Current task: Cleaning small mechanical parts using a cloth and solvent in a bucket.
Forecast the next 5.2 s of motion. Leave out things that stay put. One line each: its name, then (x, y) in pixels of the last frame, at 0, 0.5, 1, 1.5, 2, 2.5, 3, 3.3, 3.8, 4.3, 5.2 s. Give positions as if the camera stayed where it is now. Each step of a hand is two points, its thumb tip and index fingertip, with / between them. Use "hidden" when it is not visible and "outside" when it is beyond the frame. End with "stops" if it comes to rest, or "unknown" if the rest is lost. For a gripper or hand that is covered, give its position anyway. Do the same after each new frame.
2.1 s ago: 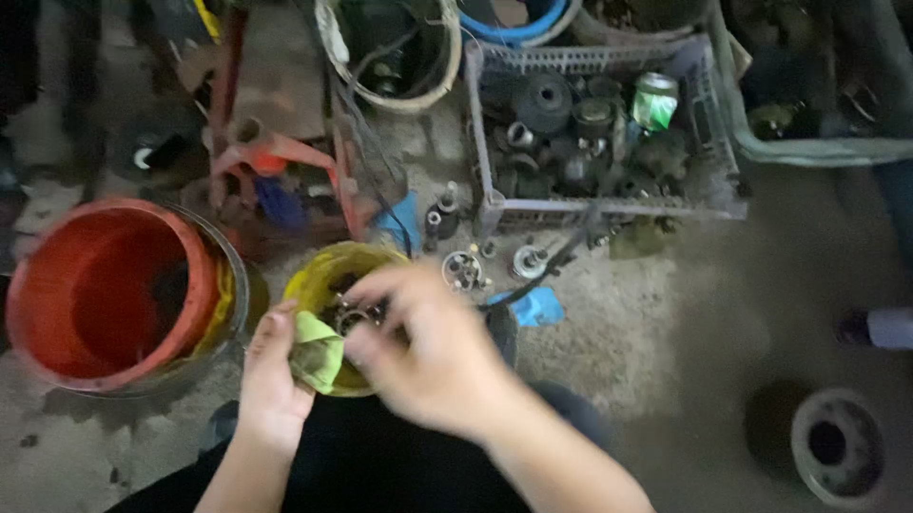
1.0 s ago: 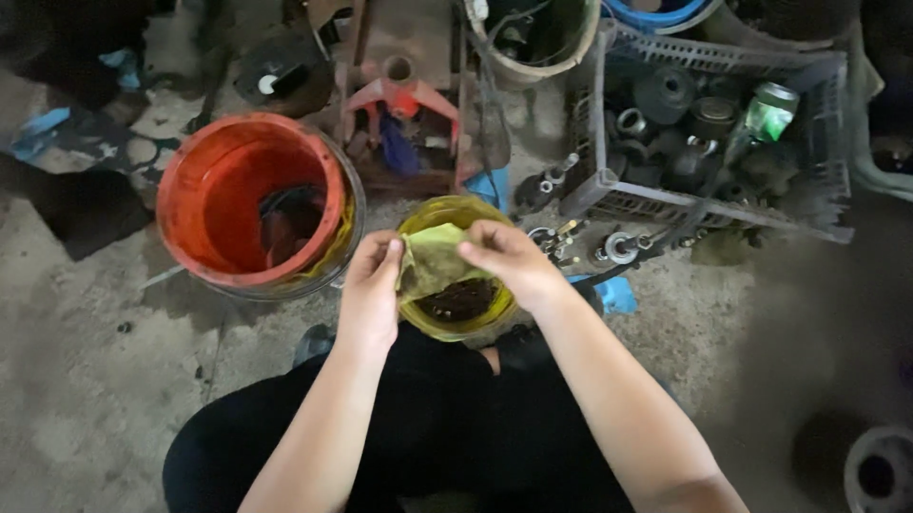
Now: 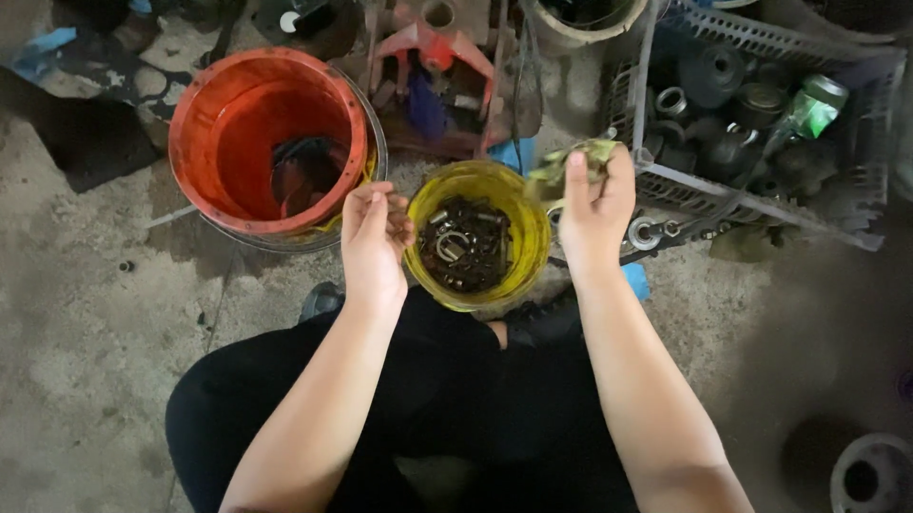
stained yellow-green cloth: (573, 168) (476, 207) (470, 258) (469, 265) (468, 216) (465, 217) (461, 224) (461, 201) (473, 206) (471, 207) (453, 231)
dark gray flat washer: hidden hidden hidden hidden (464, 221) (471, 212) (460, 213) (448, 205) (460, 219) (448, 209) hidden
left hand: (377, 192)/(385, 190) (385, 194)/(393, 194) (387, 194)/(397, 196) (390, 194)/(402, 196) (420, 218)/(433, 205) (426, 213)/(431, 215) (448, 227)/(441, 202) (437, 224)/(421, 195) (441, 238)/(429, 195) (440, 224)/(424, 200) (440, 228)/(423, 201)
right hand: (570, 156)/(573, 159) (484, 200)/(484, 189) (495, 258)/(492, 258) (489, 268)/(486, 265) (488, 219)/(482, 214) (512, 205)/(505, 197) (490, 216)/(486, 208) (515, 193)/(503, 185) (505, 190)/(495, 180) (514, 184)/(493, 168) (487, 207)/(471, 216)

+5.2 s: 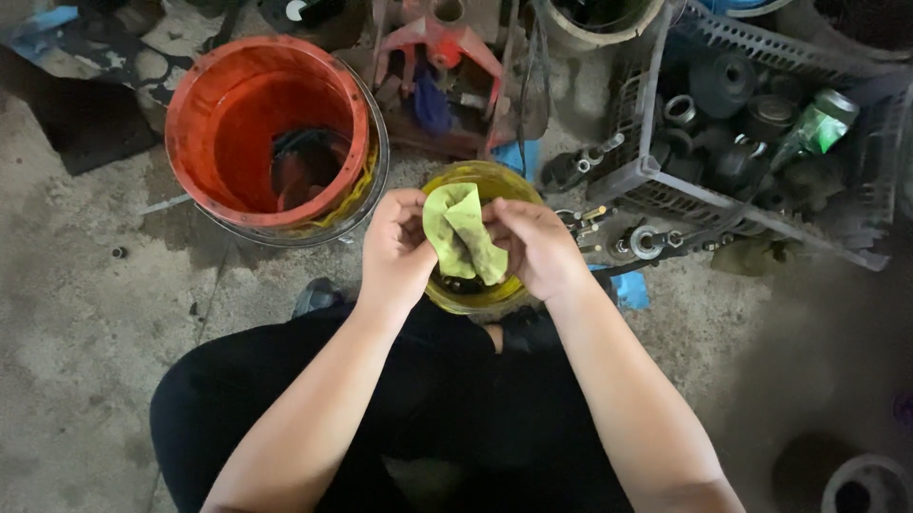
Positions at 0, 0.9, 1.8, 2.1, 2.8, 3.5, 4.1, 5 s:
stained yellow-green cloth: (462, 232) (448, 237) (439, 234) (460, 245) (452, 249) (464, 243) (453, 232) (459, 229)
left hand: (449, 228)/(433, 200) (439, 237)/(421, 217) (432, 232)/(410, 217) (443, 238)/(435, 215) (436, 246)/(427, 219) (452, 239)/(447, 218) (445, 234)/(436, 214) (441, 225)/(431, 214)
right hand: (497, 209)/(481, 218) (461, 232)/(469, 239) (456, 226)/(457, 232) (471, 227)/(478, 240) (466, 228)/(468, 242) (479, 218)/(478, 237) (475, 227)/(473, 232) (493, 213)/(482, 220)

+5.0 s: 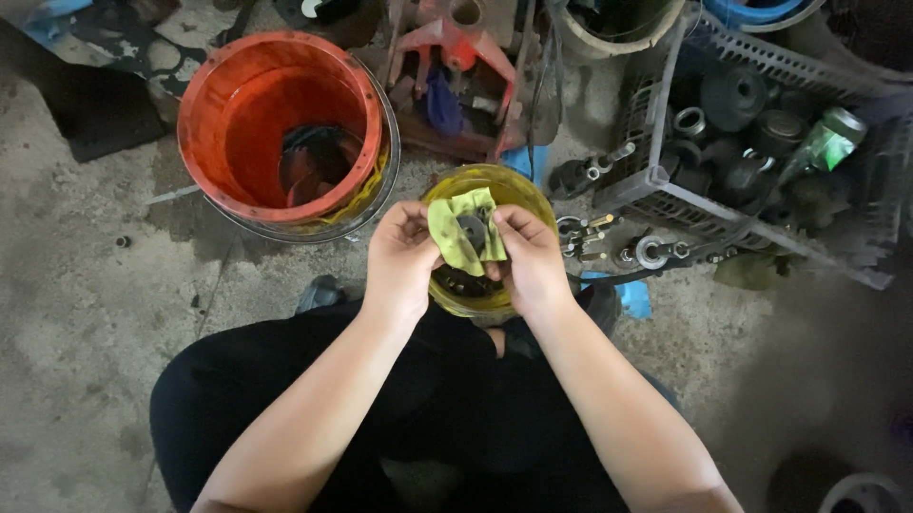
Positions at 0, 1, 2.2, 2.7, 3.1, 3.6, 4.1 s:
stained yellow-green cloth: (465, 231) (475, 234) (474, 254) (456, 244) (463, 233) stops
dark gray flat washer: (472, 229) (480, 223) (473, 239) (459, 230) (468, 226) (478, 234) (517, 207)
left hand: (447, 226)/(438, 214) (463, 239)/(452, 229) (457, 249)/(451, 227) (444, 240)/(431, 222) (447, 235)/(434, 223) (452, 237)/(440, 221) (446, 230)/(441, 200)
right hand: (499, 216)/(488, 222) (495, 227)/(488, 222) (488, 248)/(492, 253) (478, 243)/(481, 246) (493, 230)/(491, 229) (490, 233)/(494, 225) (543, 208)/(549, 213)

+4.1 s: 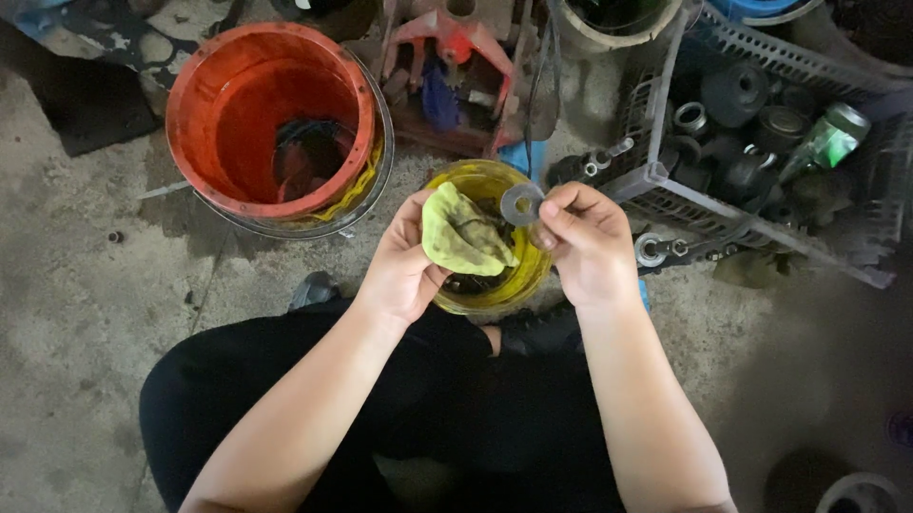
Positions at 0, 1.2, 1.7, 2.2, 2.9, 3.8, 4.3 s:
stained yellow-green cloth: (462, 234) (476, 245) (464, 249) (468, 250) (477, 244) stops
dark gray flat washer: (522, 204) (510, 223) (488, 227) (503, 231) (747, 231) (730, 234) (712, 234)
left hand: (449, 227)/(444, 196) (471, 242)/(470, 213) (460, 240)/(455, 218) (465, 241)/(461, 220) (470, 243)/(471, 219) (469, 250)/(478, 225) (466, 251)/(474, 224)
right hand: (549, 205)/(554, 210) (530, 221)/(533, 217) (501, 231)/(508, 225) (506, 259)/(507, 214) (728, 251)/(766, 223) (712, 249)/(743, 226) (695, 250)/(724, 226)

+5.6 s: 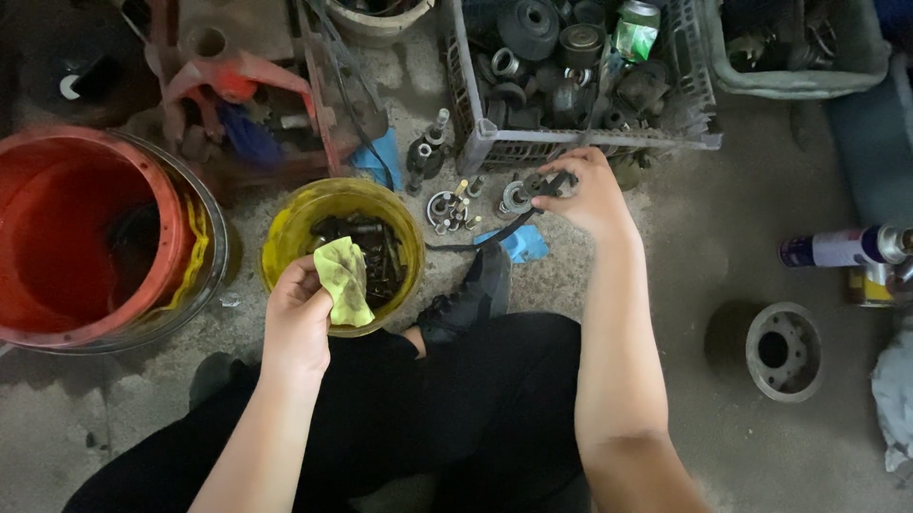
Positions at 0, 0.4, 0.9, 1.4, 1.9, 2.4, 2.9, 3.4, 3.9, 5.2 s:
stained yellow-green cloth: (344, 281) (343, 280) (343, 280) (344, 280) (344, 280) (339, 274) (304, 289) (325, 285) (345, 277) (338, 261)
left hand: (336, 282)/(333, 259) (336, 282)/(332, 259) (338, 282)/(333, 259) (339, 281)/(334, 259) (336, 282)/(331, 259) (322, 271)/(323, 251) (284, 272)/(284, 241) (255, 253)/(294, 242) (282, 257)/(289, 249) (264, 259)/(274, 258)
right hand: (533, 208)/(542, 171) (531, 208)/(541, 170) (532, 210)/(541, 171) (532, 211)/(541, 171) (541, 213)/(551, 168) (493, 205)/(514, 169) (317, 245)/(305, 236) (332, 268)/(320, 266) (356, 255)/(334, 248) (353, 284)/(355, 285)

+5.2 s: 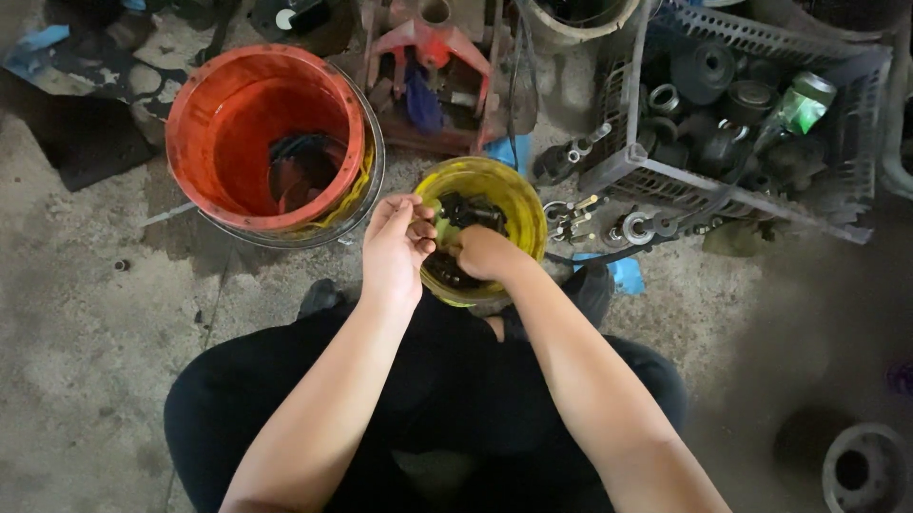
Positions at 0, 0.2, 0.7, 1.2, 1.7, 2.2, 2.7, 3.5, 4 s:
stained yellow-green cloth: (445, 228) (446, 233) (442, 233) (475, 224) (459, 218) (478, 216) (489, 210) (478, 209) (485, 215)
white C-shaped ring: hidden hidden hidden (446, 247) (446, 235) (460, 213) (463, 206) (450, 210) hidden
left hand: (406, 202)/(414, 203) (406, 203)/(415, 205) (404, 201)/(413, 203) (426, 215)/(447, 192) (428, 219)/(425, 202) (447, 229)/(444, 220) (441, 236)/(443, 231) (447, 227)/(444, 202) (455, 239)/(449, 217)
right hand: (452, 253)/(451, 255) (464, 250)/(464, 253) (450, 242)/(454, 246) (533, 194)/(487, 196) (518, 205)/(486, 196) (503, 214)/(495, 190) (503, 211)/(510, 195) (504, 212)/(492, 196) (523, 222)/(498, 209)

